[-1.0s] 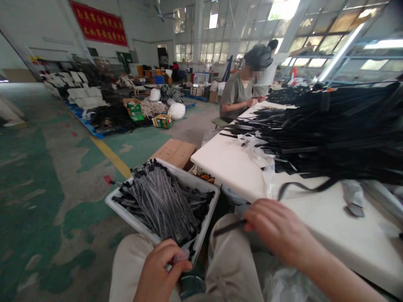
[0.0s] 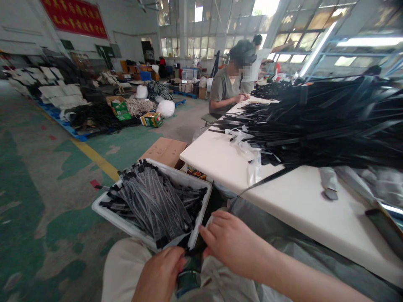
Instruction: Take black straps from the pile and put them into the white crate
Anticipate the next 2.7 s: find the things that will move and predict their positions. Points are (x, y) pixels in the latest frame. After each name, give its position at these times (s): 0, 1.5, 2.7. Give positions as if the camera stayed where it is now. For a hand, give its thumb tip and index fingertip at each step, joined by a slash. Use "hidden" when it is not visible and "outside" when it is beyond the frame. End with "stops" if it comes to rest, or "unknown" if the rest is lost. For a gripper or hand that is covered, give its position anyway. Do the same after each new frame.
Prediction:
black strap: (234, 200) (204, 258) (202, 211)
left hand: (178, 259)/(184, 263) (188, 252)/(189, 269) (181, 206)/(182, 210)
right hand: (203, 249)/(207, 241) (219, 256)/(224, 262) (224, 210)/(233, 227)

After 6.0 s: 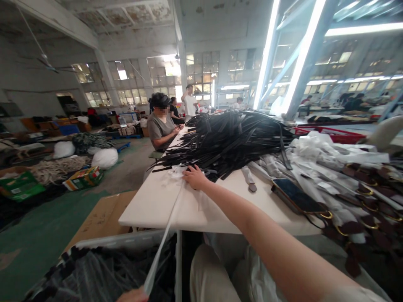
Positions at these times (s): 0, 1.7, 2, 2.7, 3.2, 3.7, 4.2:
black strap: hidden hidden hidden (238, 275) (240, 278) (214, 256) (196, 270)

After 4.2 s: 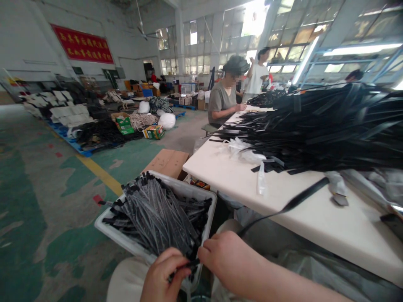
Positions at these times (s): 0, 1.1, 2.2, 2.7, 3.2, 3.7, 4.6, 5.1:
black strap: (247, 227) (260, 257) (266, 274) (218, 261) (214, 272) (221, 280) (229, 288) (231, 294)
clear plastic sleeve: (187, 285) (156, 278) (159, 254) (173, 263) (148, 271) (176, 261) (179, 266) (186, 271)
left hand: (189, 266)/(189, 269) (209, 301)/(203, 251) (194, 253)/(194, 271) (206, 245)/(204, 265) (196, 250)/(196, 267) (211, 267)/(212, 276) (220, 276)/(221, 284) (226, 285)/(225, 290)
right hand: (208, 266)/(207, 267) (211, 286)/(210, 292) (213, 282)/(214, 291) (223, 263)/(242, 280) (229, 277)/(244, 295) (235, 288)/outside (245, 300)/outside outside

